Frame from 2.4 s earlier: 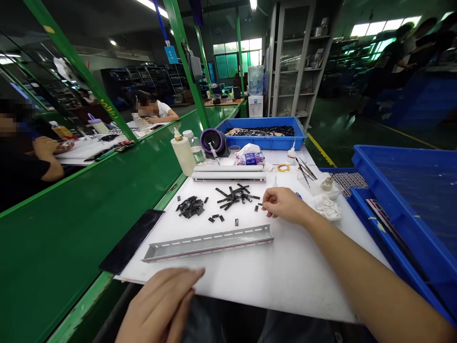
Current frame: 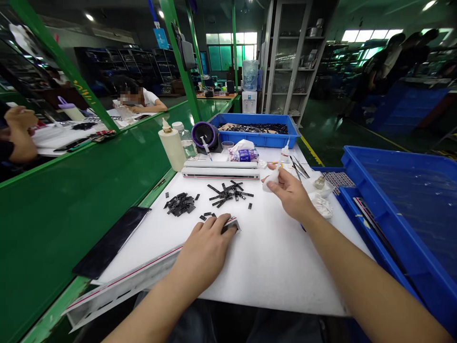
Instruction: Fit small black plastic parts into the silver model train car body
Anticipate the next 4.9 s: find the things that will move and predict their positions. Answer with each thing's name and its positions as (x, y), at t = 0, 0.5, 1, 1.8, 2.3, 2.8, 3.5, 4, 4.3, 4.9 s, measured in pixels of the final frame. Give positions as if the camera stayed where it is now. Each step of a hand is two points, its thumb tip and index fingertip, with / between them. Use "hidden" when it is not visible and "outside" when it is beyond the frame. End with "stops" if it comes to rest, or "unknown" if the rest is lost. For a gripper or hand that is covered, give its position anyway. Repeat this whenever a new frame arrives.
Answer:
small white glue squeeze bottle: (271, 179) (281, 182) (252, 214) (249, 216) (251, 217) (253, 216) (256, 216) (297, 172) (267, 187) (263, 195)
right hand: (267, 182)/(266, 166) (282, 183)/(272, 185) (245, 214)/(249, 226) (241, 215)/(243, 228) (241, 215)/(243, 226) (242, 215)/(245, 227) (242, 217)/(245, 228) (299, 168)/(294, 170) (264, 189)/(265, 181) (325, 167)/(325, 159)

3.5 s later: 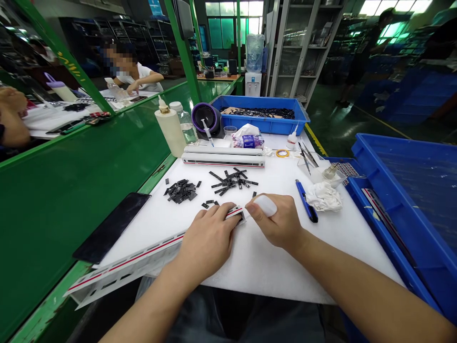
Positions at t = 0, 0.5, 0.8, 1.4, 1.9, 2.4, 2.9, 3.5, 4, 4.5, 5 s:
small white glue squeeze bottle: (264, 206) (311, 158) (274, 175) (269, 183) stops
thin needle applicator: (334, 166) hidden hidden hidden (334, 161) (399, 140) (247, 216) (247, 210) (370, 142) (340, 155) (336, 166)
right hand: (248, 206)/(251, 217) (314, 154)/(306, 157) (270, 177)/(271, 169) (339, 155)/(340, 145) (334, 162)/(334, 163) (380, 141)/(378, 148) (249, 214)/(250, 219) (246, 214)/(246, 219) (362, 143)/(360, 150) (341, 151)/(339, 147) (256, 195)/(257, 198)

